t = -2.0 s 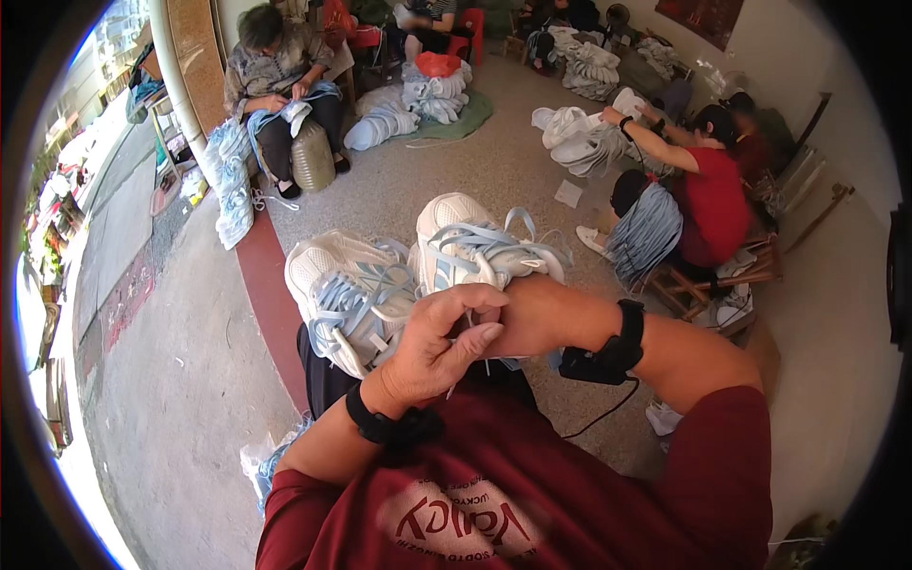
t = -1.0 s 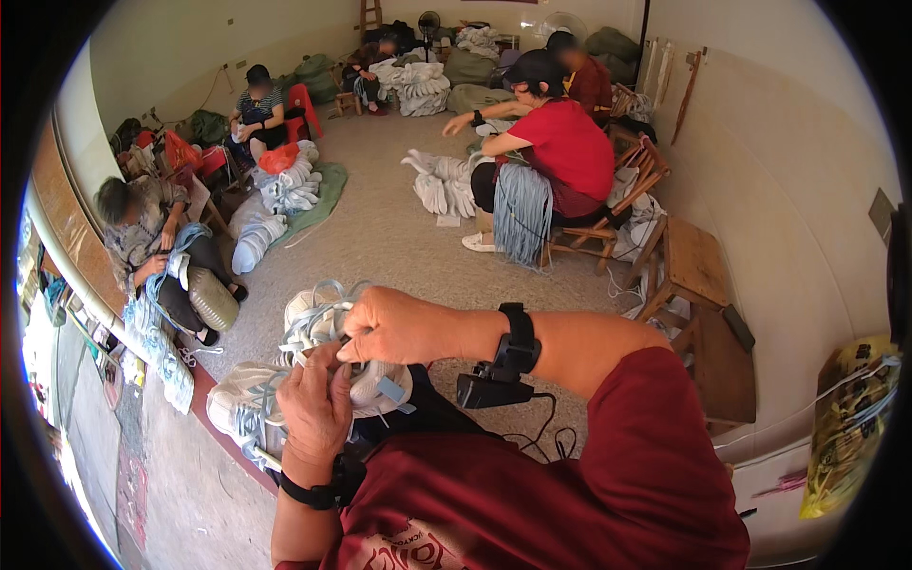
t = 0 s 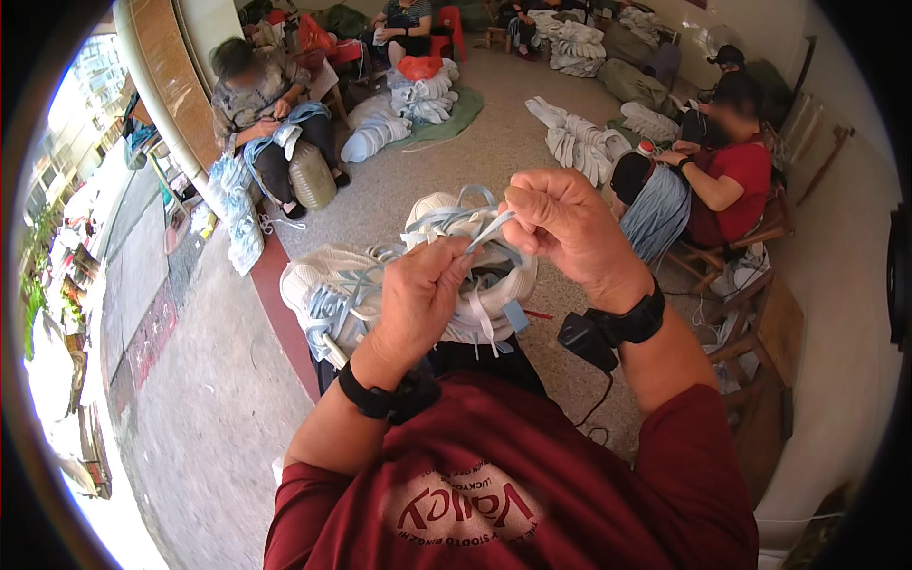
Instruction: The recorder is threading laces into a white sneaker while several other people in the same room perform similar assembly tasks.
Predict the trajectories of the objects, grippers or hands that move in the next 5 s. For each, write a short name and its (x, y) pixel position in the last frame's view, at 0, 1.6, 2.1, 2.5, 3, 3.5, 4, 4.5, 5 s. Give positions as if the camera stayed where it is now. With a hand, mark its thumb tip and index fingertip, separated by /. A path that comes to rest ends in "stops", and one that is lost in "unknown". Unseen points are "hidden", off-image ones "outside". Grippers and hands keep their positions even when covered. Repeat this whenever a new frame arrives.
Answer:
bundle of laced white sneaker uppers: (406, 285) (502, 299) (517, 292) (459, 302) (465, 312) (456, 293) (435, 297) (402, 315) (389, 336)
white tying lace: (482, 237) (375, 333) (436, 325) (346, 306) (370, 316) (437, 346) (436, 363) (426, 295) (446, 319)
left hand: (468, 255)/(472, 251) (262, 282)/(300, 343) (410, 288)/(419, 343) (280, 284)/(299, 303) (359, 455)/(362, 449) (395, 269)/(404, 251) (411, 301)/(413, 288) (395, 279)/(399, 292) (359, 258)/(374, 276)
right hand: (515, 193)/(513, 225) (380, 372)/(384, 301) (423, 325)/(433, 286) (416, 320)/(427, 311) (396, 280)/(393, 272) (410, 305)/(416, 296) (437, 312)/(444, 302) (457, 289)/(473, 281) (398, 323)/(433, 339)

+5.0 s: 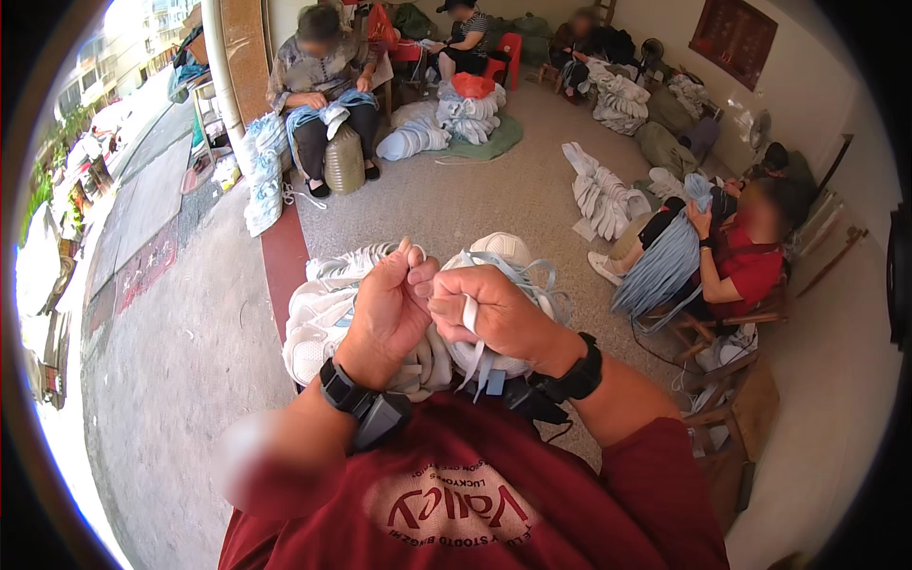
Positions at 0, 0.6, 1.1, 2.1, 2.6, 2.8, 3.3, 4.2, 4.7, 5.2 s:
bundle of laced white sneaker uppers: (413, 316) (450, 309) (435, 315) (447, 326) (416, 322) (407, 327) (400, 320) (426, 309) (434, 310) (434, 330)
white tying lace: (469, 313) (534, 314) (362, 329) (384, 314) (435, 337) (444, 325) (464, 326) (440, 351) (438, 344) (434, 360)
left hand: (400, 241)/(410, 261) (415, 264)/(398, 283) (385, 280)/(397, 309) (415, 305)/(415, 259) (272, 425)/(314, 393) (400, 310)/(399, 301) (447, 318)/(443, 317) (412, 288)/(412, 287) (409, 288)/(411, 286) (416, 344)/(436, 324)
right hand: (431, 304)/(455, 327) (522, 274)/(531, 304) (425, 300)/(428, 290) (419, 309)/(423, 303) (449, 314)/(448, 317) (456, 327)/(453, 323) (466, 305)/(467, 298) (451, 344)/(464, 340) (454, 365)/(467, 359) (531, 402)/(535, 396)

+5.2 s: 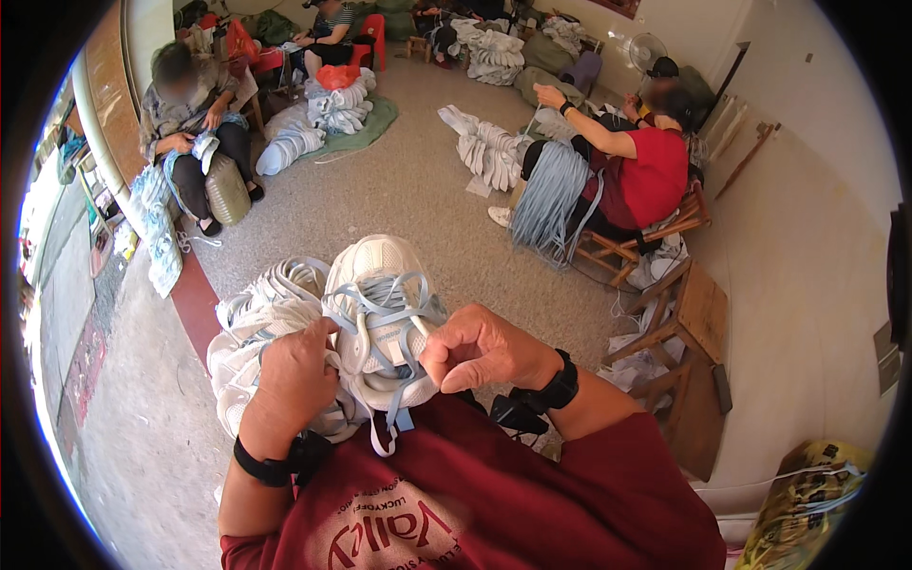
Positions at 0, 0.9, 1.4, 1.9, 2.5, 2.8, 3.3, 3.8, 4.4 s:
bundle of laced white sneaker uppers: (331, 342) (319, 345) (368, 198) (396, 235) (216, 209) (257, 272) (332, 290) (424, 233) (556, 382)
white tying lace: (342, 373) (319, 348) (455, 126) (503, 117) (294, 134) (158, 182) (160, 135) (437, 130) hidden
left hand: (318, 362)/(331, 336) (317, 360)/(330, 317) (465, 152)/(476, 130) (490, 149)/(504, 136) (148, 120)/(169, 63) (167, 224)/(184, 171) (133, 127)/(140, 103) (439, 144)/(455, 135) (456, 344)/(471, 333)
right hand: (440, 394)/(446, 385) (407, 394)/(381, 384) (343, 367)/(314, 357) (380, 343)/(359, 349) (233, 311)/(225, 315) (232, 332)/(225, 268) (320, 409)/(306, 368) (392, 285)/(400, 278) (463, 382)/(463, 385)

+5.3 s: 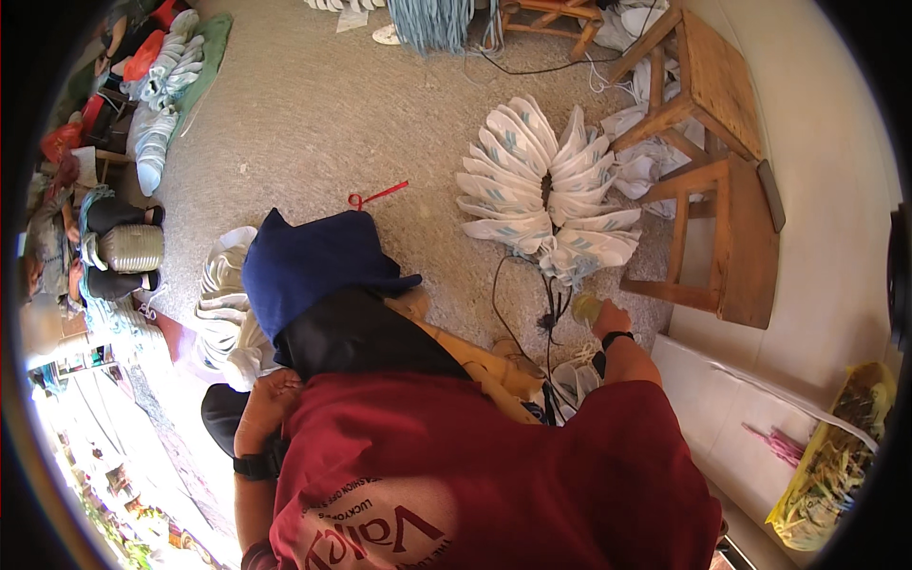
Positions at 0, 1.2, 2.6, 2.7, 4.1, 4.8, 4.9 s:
large bundle of unlaced sneaker uppers: (228, 306) (228, 306) (228, 306) (228, 306) (233, 322) (197, 315) (202, 309)
translucent plastic jug: hidden (261, 371) (257, 354) stops
left hand: (296, 391)/(300, 389) (228, 393)/(223, 383) (227, 299)/(220, 290) (229, 289)/(218, 279) (253, 319)/(254, 322) (196, 341)/(199, 335) (209, 330)/(214, 324)
right hand: (597, 323)/(606, 309) (286, 191)/(292, 188) (265, 344)/(258, 337) (265, 344)/(258, 337) (257, 350)/(255, 349) stops

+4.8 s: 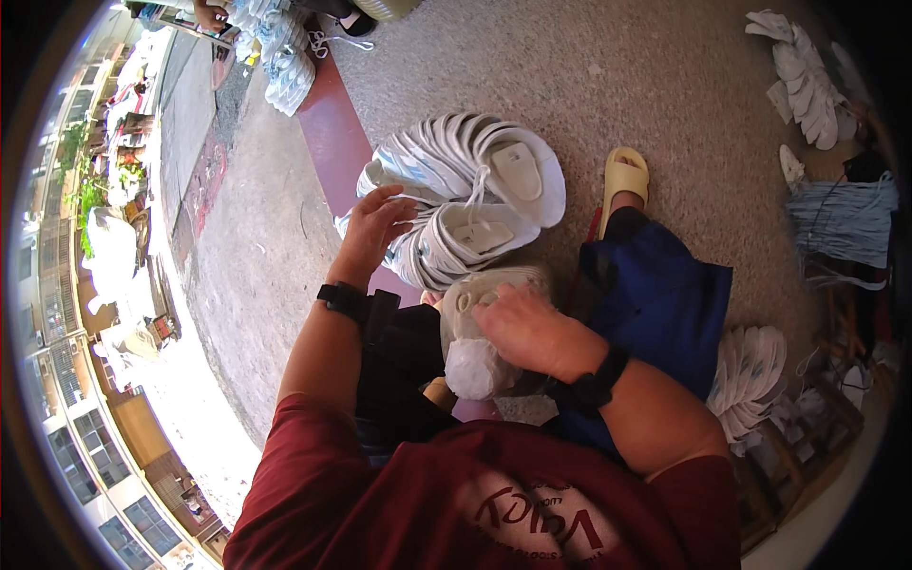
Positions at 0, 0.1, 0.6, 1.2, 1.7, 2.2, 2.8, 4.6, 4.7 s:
large bundle of unlaced sneaker uppers: (449, 197) (447, 182) (439, 189) (433, 197) (423, 194) (421, 207) (422, 205) (334, 369) (334, 369)
small stack of unlaced sneaker uppers: hidden hidden hidden hidden (463, 242) (464, 229) (482, 234) (340, 425) (359, 416)
translucent plastic jug: (487, 328) (490, 325) (495, 325) (493, 331) (500, 330) (513, 334) stops
left hand: (400, 201)/(405, 189) (421, 195)/(427, 188) (475, 219)/(470, 210) (418, 226)/(425, 220) (438, 267)/(439, 269) (463, 272)/(470, 260) (447, 283)/(423, 274) (357, 504)/(330, 460) (372, 496)/(352, 453)
right hand: (496, 330)/(492, 323) (495, 329)/(491, 323) (494, 341)/(491, 332) (496, 325)/(492, 317) (505, 286)/(505, 278) (465, 238)/(473, 235) (474, 255)/(480, 244) (463, 449)/(428, 396) (464, 438)/(432, 392)

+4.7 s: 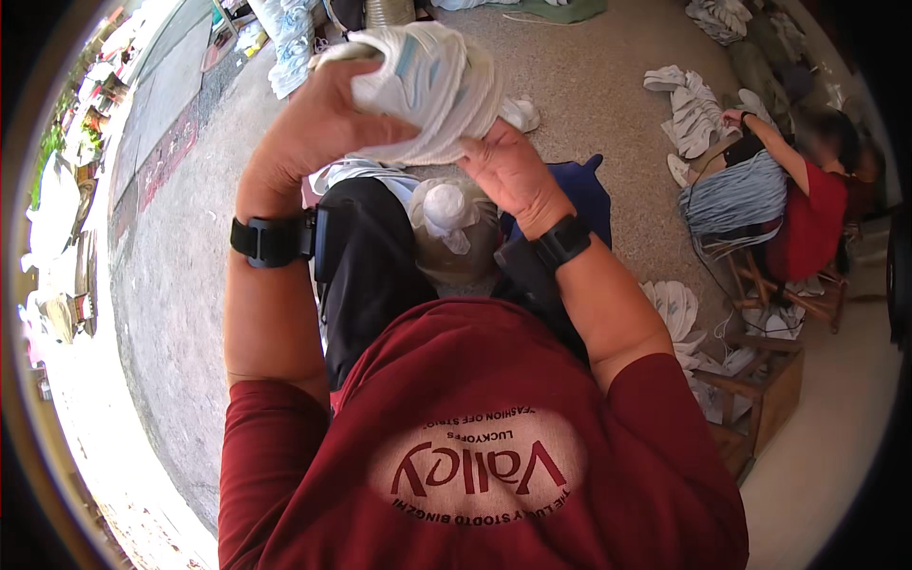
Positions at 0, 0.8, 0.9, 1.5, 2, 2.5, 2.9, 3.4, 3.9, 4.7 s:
small stack of unlaced sneaker uppers: (420, 88) (427, 180) (430, 179) (435, 182) (426, 184) (430, 196) stops
dark blue cloth: (573, 197) (573, 197) (556, 232) (536, 237) (515, 207) stops
bunch of light blue shoelaces: hidden (282, 353) (282, 353) (282, 353) (282, 353) (282, 353) (282, 353) (301, 363) (302, 357) (259, 350)
left hand: (412, 134)/(416, 94) (439, 229)/(434, 202) (440, 227)/(436, 201) (446, 245)/(458, 212) (458, 280)/(464, 263) (456, 222)/(445, 188) (296, 292)/(301, 293) (312, 355)/(314, 354) (312, 350)/(307, 347) (232, 336)/(238, 334)
right hand: (464, 140)/(446, 117) (577, 277)/(572, 274) (561, 315)/(563, 307) (503, 208)/(519, 173) (440, 236)/(453, 176) (460, 238)/(447, 195) (413, 358)/(325, 290) (333, 485)/(368, 456) (535, 199)/(547, 162) (540, 194)/(551, 157)

